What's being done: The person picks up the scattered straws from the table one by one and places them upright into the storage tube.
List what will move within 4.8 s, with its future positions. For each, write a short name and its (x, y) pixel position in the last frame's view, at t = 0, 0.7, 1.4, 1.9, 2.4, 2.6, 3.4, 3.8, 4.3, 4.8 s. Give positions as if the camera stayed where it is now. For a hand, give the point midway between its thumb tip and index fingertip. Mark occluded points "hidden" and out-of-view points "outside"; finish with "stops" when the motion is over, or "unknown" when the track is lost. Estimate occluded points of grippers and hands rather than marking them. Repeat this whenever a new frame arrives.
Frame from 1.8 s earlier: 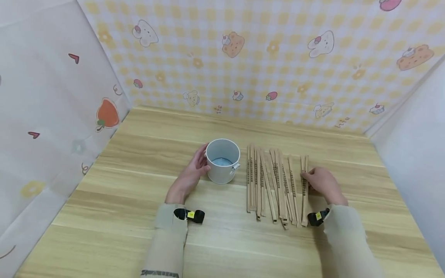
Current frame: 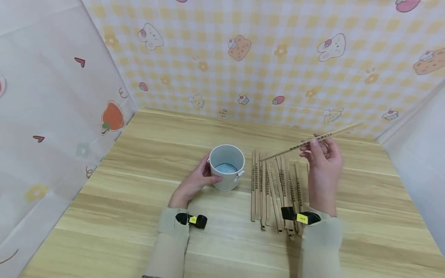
straw in brown paper wrapper: (311, 141) (272, 134) (247, 143) (228, 146) (227, 145) stops
right hand: (311, 138) (266, 132) (242, 142) (224, 151) (223, 151) (224, 149) (230, 144) (257, 137) (294, 144) (312, 161)

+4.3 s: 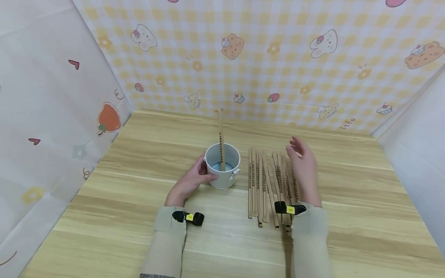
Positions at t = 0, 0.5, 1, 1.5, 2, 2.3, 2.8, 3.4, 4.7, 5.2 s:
straw in brown paper wrapper: (307, 194) (307, 194) (307, 194) (308, 187) (309, 178) (311, 159) (308, 138) (291, 126) (237, 142) (232, 141)
right hand: (288, 140) (308, 157) (308, 171) (305, 177) (310, 161) (313, 145) (312, 131) (291, 122) (234, 137) (230, 142)

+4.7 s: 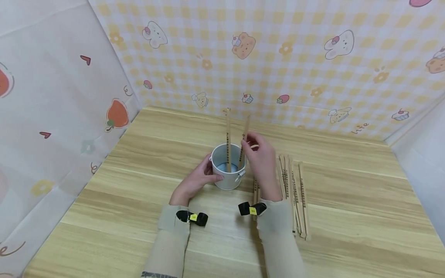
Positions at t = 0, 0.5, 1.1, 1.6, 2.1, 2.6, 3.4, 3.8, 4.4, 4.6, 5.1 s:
straw in brown paper wrapper: (244, 144) (240, 142) (231, 141) stops
straw in brown paper wrapper: (304, 198) (304, 198) (304, 198) (304, 198) (304, 198) (304, 198) (304, 198) (305, 195) (308, 191) (310, 185) (304, 165)
right hand: (241, 138) (237, 143) (240, 141) (265, 142) (284, 146) (298, 155) (302, 172) (300, 178) (303, 174) (305, 167) (304, 146)

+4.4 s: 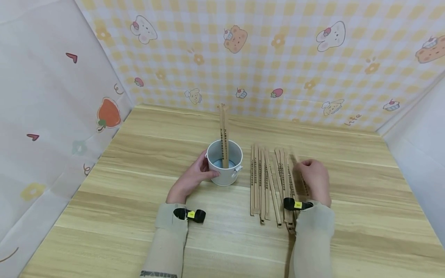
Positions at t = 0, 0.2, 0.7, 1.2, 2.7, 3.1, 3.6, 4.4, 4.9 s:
straw in brown paper wrapper: (303, 183) (305, 178) (299, 158) (290, 138) (255, 127) (248, 131) (241, 135) (234, 139) (230, 138)
right hand: (298, 167) (301, 160) (299, 139) (292, 124) (256, 120) (247, 123) (239, 127) (232, 135) (233, 135)

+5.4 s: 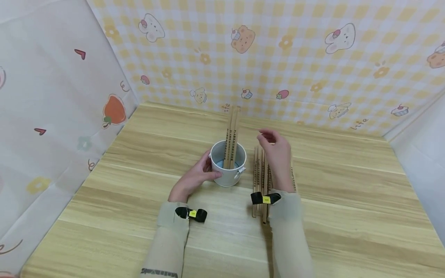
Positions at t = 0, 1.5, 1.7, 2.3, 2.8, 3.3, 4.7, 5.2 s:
straw in brown paper wrapper: (294, 190) (294, 190) (294, 190) (293, 189) (294, 187) (303, 170) (293, 126) (271, 126)
right hand: (258, 133) (296, 156) (294, 161) (290, 169) (290, 169) (300, 152) (298, 118) (273, 118)

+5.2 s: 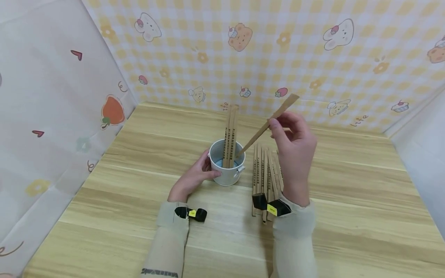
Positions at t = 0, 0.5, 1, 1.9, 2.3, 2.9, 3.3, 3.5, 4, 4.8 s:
straw in brown paper wrapper: (268, 124) (246, 134) (240, 139) (231, 139) stops
right hand: (271, 116) (247, 123) (241, 127) (230, 133) (231, 134) (245, 129) (269, 131) (278, 132) (292, 138) (292, 159)

